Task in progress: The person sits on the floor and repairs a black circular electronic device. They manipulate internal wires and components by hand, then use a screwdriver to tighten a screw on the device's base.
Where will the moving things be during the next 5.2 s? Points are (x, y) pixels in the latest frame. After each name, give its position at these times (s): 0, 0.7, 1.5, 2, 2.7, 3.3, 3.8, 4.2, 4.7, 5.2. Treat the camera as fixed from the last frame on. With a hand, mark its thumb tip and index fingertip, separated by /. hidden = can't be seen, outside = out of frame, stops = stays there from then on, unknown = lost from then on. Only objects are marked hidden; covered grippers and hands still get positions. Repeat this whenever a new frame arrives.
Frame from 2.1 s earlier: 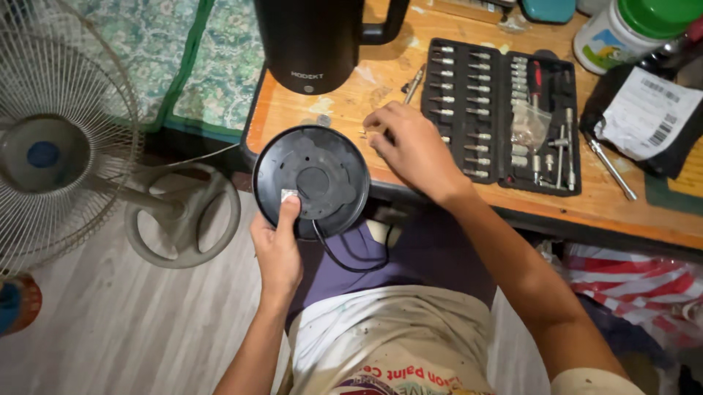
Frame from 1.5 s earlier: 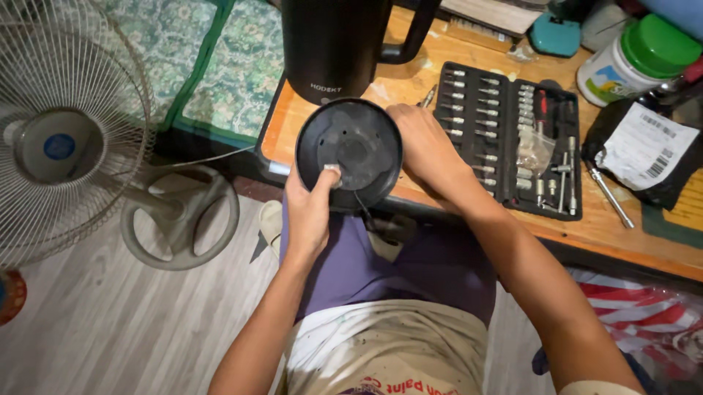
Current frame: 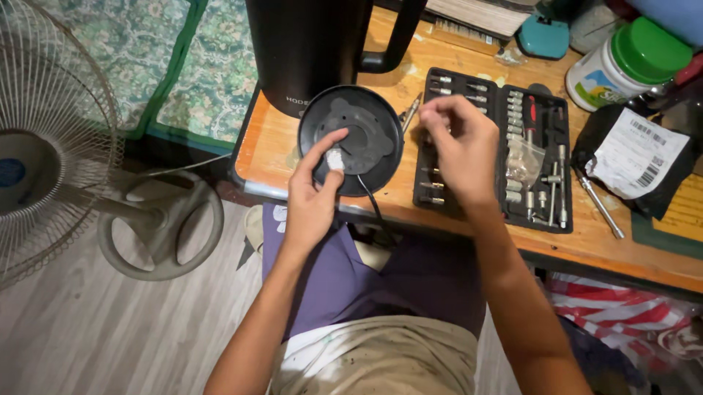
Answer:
black round kettle base with cord: (350, 140) (347, 137) (347, 138) (347, 140) (341, 143) (298, 163) (352, 146) stops
tiny silver screw: hidden hidden hidden hidden hidden (365, 147) (370, 173) hidden hidden hidden
left hand: (336, 171)/(344, 133) (338, 171)/(344, 135) (339, 170)/(344, 134) (338, 171)/(344, 136) (333, 179)/(339, 143) (290, 198)/(285, 156) (346, 178)/(347, 134) (352, 182)/(353, 136) (352, 184)/(354, 135) (350, 181)/(351, 141)
right hand: (423, 114)/(420, 111) (370, 164)/(368, 154) (365, 168)/(364, 162) (365, 170)/(368, 162) (363, 170)/(374, 162) (372, 149)/(372, 145) (379, 174)/(382, 167) (370, 183)/(379, 180) (370, 187)/(371, 176) (365, 184)/(368, 175)

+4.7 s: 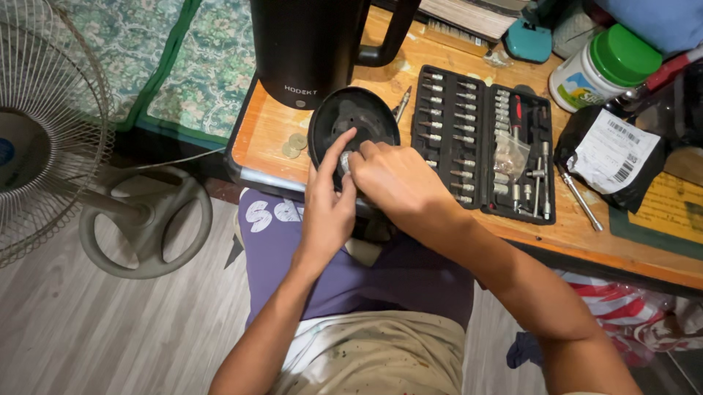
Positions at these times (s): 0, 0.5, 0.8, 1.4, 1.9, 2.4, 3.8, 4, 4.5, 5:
black round kettle base with cord: (354, 135) (351, 140) (349, 143) (345, 144) (314, 138) (359, 135) (381, 131) stops
black-handled screwdriver: (399, 113) (399, 113) (399, 113) (399, 113) (393, 128) (530, 123) (447, 162) (447, 166) (440, 173) (428, 182)
tiny silver screw: hidden hidden (357, 169) hidden hidden (360, 165) (378, 160) (377, 160) hidden hidden
left hand: (347, 176)/(350, 128) (346, 173)/(347, 134) (342, 177)/(343, 136) (333, 178)/(333, 138) (304, 177)/(300, 133) (349, 169)/(351, 126) (367, 164)/(377, 119) (365, 163)/(376, 117) (361, 163)/(371, 121) (359, 168)/(372, 125)
right hand: (365, 179)/(366, 168) (361, 176)/(363, 167) (363, 179)/(366, 164) (403, 147)/(401, 135) (389, 164)/(372, 145) (556, 128)/(593, 114) (442, 162)/(463, 145) (462, 188)/(470, 175) (450, 195)/(469, 169) (440, 210)/(457, 189)

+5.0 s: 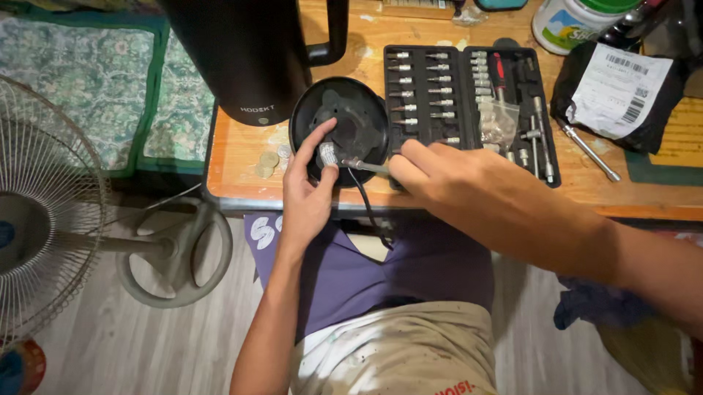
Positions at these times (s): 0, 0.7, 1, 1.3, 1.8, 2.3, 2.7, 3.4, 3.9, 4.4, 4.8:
black round kettle base with cord: (339, 131) (338, 127) (338, 132) (336, 131) (338, 128) (338, 131) (336, 132) (332, 128) (327, 126) (330, 139) (323, 130)
black-handled screwdriver: (395, 172) (399, 159) (396, 169) (384, 167) (392, 168) (387, 170) (388, 175) (388, 165) (379, 177) (385, 189) (394, 194)
left hand: (331, 169)/(332, 123) (331, 164)/(330, 123) (328, 167)/(296, 108) (329, 168)/(272, 109) (330, 163)/(282, 105) (328, 167)/(282, 107) (327, 164)/(278, 108) (324, 167)/(276, 113) (322, 166)/(273, 113) (320, 156)/(283, 124) (315, 151)/(286, 131)
right hand: (405, 203)/(417, 177) (409, 176)/(426, 166) (412, 182)/(414, 159) (383, 177)/(409, 167) (396, 190)/(422, 174) (399, 190)/(405, 173) (415, 195)/(413, 177) (392, 174)/(403, 161) (400, 195)/(408, 180) (410, 203)/(415, 196) (388, 207)/(401, 191)

